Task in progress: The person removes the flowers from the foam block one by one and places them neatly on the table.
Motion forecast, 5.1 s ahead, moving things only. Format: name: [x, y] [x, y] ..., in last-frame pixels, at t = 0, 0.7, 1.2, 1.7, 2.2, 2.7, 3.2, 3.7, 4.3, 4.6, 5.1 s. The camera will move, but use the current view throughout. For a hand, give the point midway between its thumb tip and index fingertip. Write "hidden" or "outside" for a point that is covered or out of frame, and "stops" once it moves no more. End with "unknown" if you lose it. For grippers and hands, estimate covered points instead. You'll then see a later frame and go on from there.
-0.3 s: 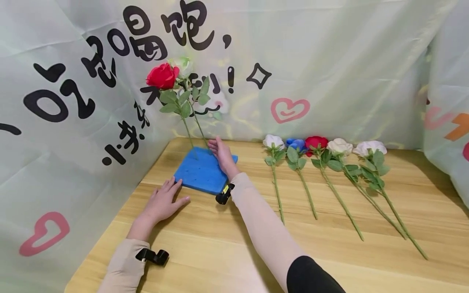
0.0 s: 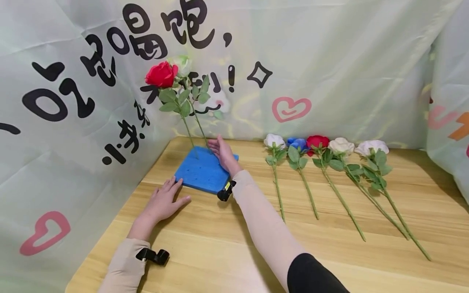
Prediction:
pale green rose: [193, 109] [202, 107] [218, 105] [227, 105] [229, 108] [229, 113] [239, 119] [239, 130] [249, 158] [255, 165] [264, 175]
right hand: [215, 139] [211, 144] [214, 142] [216, 139] [216, 143] [216, 151] [220, 157] [225, 170] [245, 193] [253, 199] [264, 205]

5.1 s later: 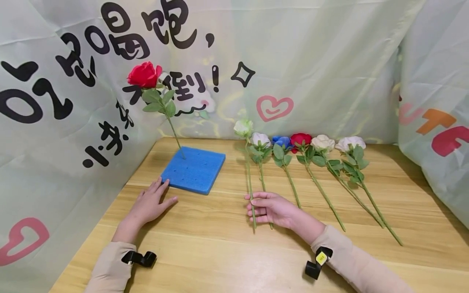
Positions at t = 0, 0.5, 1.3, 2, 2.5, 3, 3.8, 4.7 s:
pale green rose: [248, 172] [250, 175] [260, 176] stops
right hand: [251, 202] [254, 201] [269, 197] [276, 190] [269, 183] [242, 175] [206, 158] [190, 146]

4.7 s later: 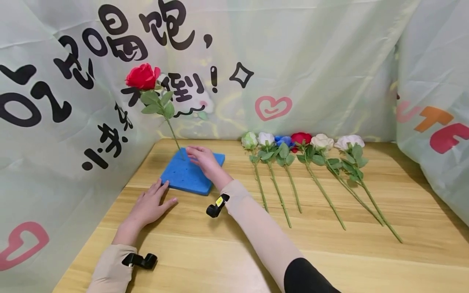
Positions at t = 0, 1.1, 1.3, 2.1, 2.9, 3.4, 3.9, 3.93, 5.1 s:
red rose: [163, 112] [163, 112] [163, 112] [171, 113] [184, 112] [186, 112] [186, 112] [186, 112] [195, 112]

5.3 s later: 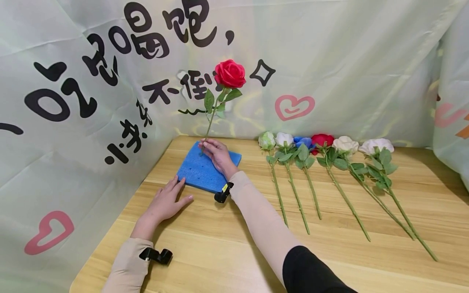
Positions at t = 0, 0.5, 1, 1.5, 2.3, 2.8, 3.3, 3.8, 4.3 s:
red rose: [214, 111] [218, 112] [226, 116] [221, 117] [223, 129] [228, 145] [237, 164] [250, 176] [255, 178]
right hand: [206, 141] [208, 140] [211, 139] [207, 144] [212, 157] [221, 174] [236, 191] [252, 199] [258, 194]

